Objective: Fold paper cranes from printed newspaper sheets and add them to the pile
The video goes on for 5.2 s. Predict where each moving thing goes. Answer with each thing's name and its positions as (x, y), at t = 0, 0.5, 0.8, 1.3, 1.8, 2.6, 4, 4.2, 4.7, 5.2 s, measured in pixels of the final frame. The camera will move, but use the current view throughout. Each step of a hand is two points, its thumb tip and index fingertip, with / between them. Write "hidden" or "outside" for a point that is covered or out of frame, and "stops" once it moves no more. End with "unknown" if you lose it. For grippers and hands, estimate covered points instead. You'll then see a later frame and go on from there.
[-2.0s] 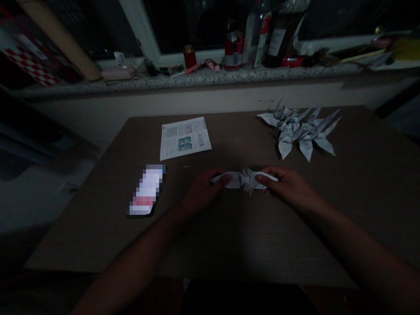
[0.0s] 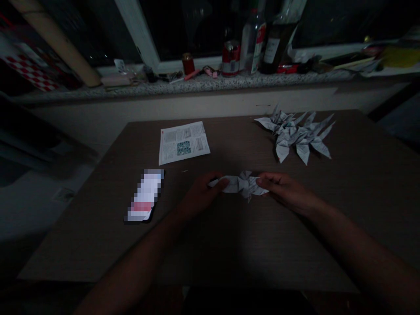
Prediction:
newspaper paper crane: (245, 185) (247, 198) (250, 177) (268, 144) stops
left hand: (229, 180)/(227, 184) (234, 186)/(234, 191) (224, 178)/(222, 173) (225, 184)/(227, 183) (226, 184)/(227, 185) (224, 183)/(226, 183) (195, 152)/(195, 155) (194, 152)/(194, 155) (195, 155)/(195, 155) (198, 158)/(199, 157)
right hand: (256, 181)/(254, 187) (256, 194)/(252, 191) (261, 171)/(262, 173) (275, 142)/(279, 145) (275, 142)/(279, 143) (252, 193)/(244, 184) stops

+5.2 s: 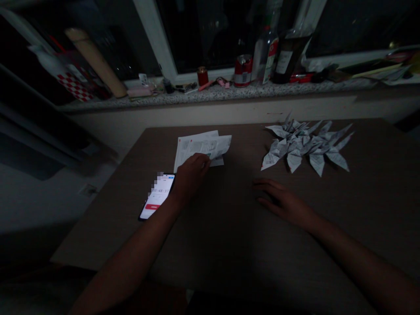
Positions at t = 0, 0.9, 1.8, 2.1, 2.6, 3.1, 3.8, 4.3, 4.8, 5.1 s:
printed newspaper sheet: (201, 151) (238, 195) (241, 197) (240, 197) (240, 198) (239, 198) (240, 197) (241, 196) stops
left hand: (208, 163)/(209, 162) (222, 183)/(221, 168) (243, 205)/(235, 181) (243, 207)/(236, 182) (242, 207)/(238, 182) (240, 225)/(245, 199) (236, 230)/(244, 211) (238, 221)/(245, 205) (238, 226)/(245, 205) (232, 238)/(243, 205)
right hand: (260, 199)/(252, 190) (257, 211)/(244, 198) (256, 212)/(245, 201) (253, 219)/(242, 194) (256, 227)/(243, 200) (266, 235)/(249, 205) (267, 233)/(251, 206) (270, 239)/(252, 206) (276, 223)/(261, 207) (271, 204)/(264, 200)

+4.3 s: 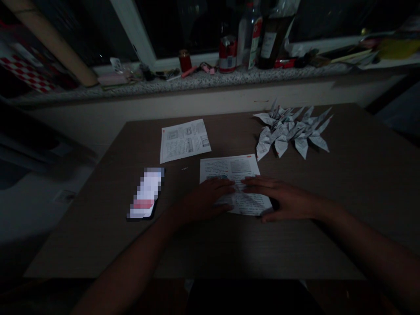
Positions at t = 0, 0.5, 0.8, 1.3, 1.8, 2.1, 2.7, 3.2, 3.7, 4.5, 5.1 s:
printed newspaper sheet: (232, 185) (234, 184) (235, 184) (236, 181) (235, 182) (233, 186) (231, 194) (232, 194) (232, 218) (241, 214) (242, 219)
left hand: (231, 209)/(237, 193) (232, 214)/(237, 193) (226, 226)/(235, 193) (219, 184)/(218, 167) (221, 180)/(220, 170) (226, 187)/(221, 170) (234, 194)/(224, 174) (233, 189)/(225, 183) (236, 182)/(235, 186) (228, 179)/(226, 185) (228, 179)/(226, 174)
right hand: (262, 222)/(244, 193) (267, 206)/(252, 193) (262, 189)/(254, 186) (255, 173)/(259, 165) (253, 178)/(255, 166) (249, 181)/(250, 170) (247, 183)/(249, 164) (249, 177)/(250, 176) (243, 181)/(244, 182) (247, 173)/(251, 176) (247, 178)/(249, 179)

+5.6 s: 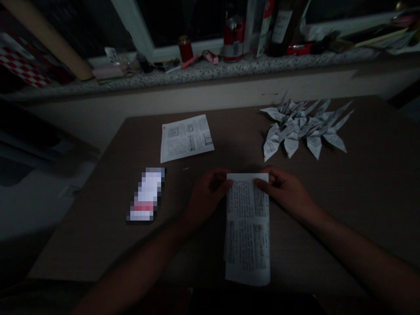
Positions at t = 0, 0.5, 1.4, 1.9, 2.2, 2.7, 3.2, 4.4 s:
left hand: (232, 182)/(230, 175) (233, 182)/(230, 174) (230, 180)/(227, 185) (230, 180)/(227, 186) (231, 180)/(227, 186) (230, 178)/(227, 186) (227, 176)/(224, 183) (227, 177)/(224, 183)
right hand: (254, 182)/(256, 182) (254, 182)/(256, 181) (255, 183)/(258, 183) (255, 183)/(258, 183) (255, 183)/(258, 184) (254, 183)/(258, 184) (259, 173)/(254, 183) (260, 172)/(255, 184)

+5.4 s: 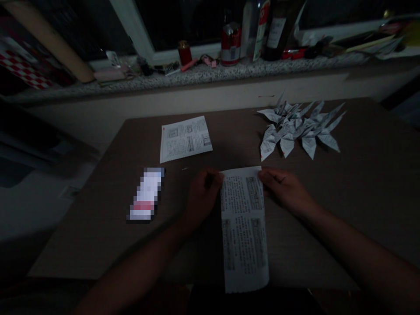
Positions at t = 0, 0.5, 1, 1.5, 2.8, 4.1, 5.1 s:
printed newspaper sheet: (244, 225) (244, 223) (244, 221) (246, 212) (240, 207) (243, 210) (243, 209)
left hand: (222, 174)/(221, 179) (222, 173)/(220, 178) (223, 173)/(221, 178) (223, 172)/(222, 178) (222, 176)/(224, 168) (231, 181)/(248, 181) (230, 182)/(247, 181)
right hand: (256, 173)/(249, 184) (253, 177)/(253, 191) (253, 175)/(256, 190) (252, 172)/(251, 180) (251, 174)/(250, 177) (252, 171)/(252, 172) (255, 190)/(257, 189)

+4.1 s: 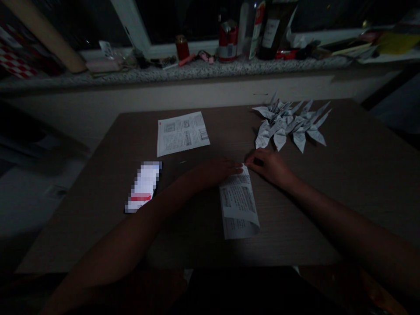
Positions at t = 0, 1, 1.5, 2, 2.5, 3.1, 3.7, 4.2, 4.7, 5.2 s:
printed newspaper sheet: (239, 201) (239, 201) (240, 201) (241, 201) (241, 201) (241, 199) (239, 198) (235, 190) (238, 186) (249, 177)
left hand: (228, 174)/(243, 174) (226, 175)/(243, 174) (228, 175)/(243, 170) (237, 187)/(244, 171) (236, 186)/(244, 171) (236, 185)/(234, 161) (229, 172)/(227, 162) (225, 166)/(223, 161) (226, 177)/(230, 172) (218, 174)/(218, 161)
right hand: (247, 164)/(247, 166) (250, 182)/(252, 181) (256, 207)/(259, 206) (262, 227)/(263, 225) (262, 236)/(262, 226) (259, 183)/(252, 179) (246, 172)/(244, 164) (252, 165)/(253, 163) (256, 165)/(254, 164) (270, 161)/(268, 164)

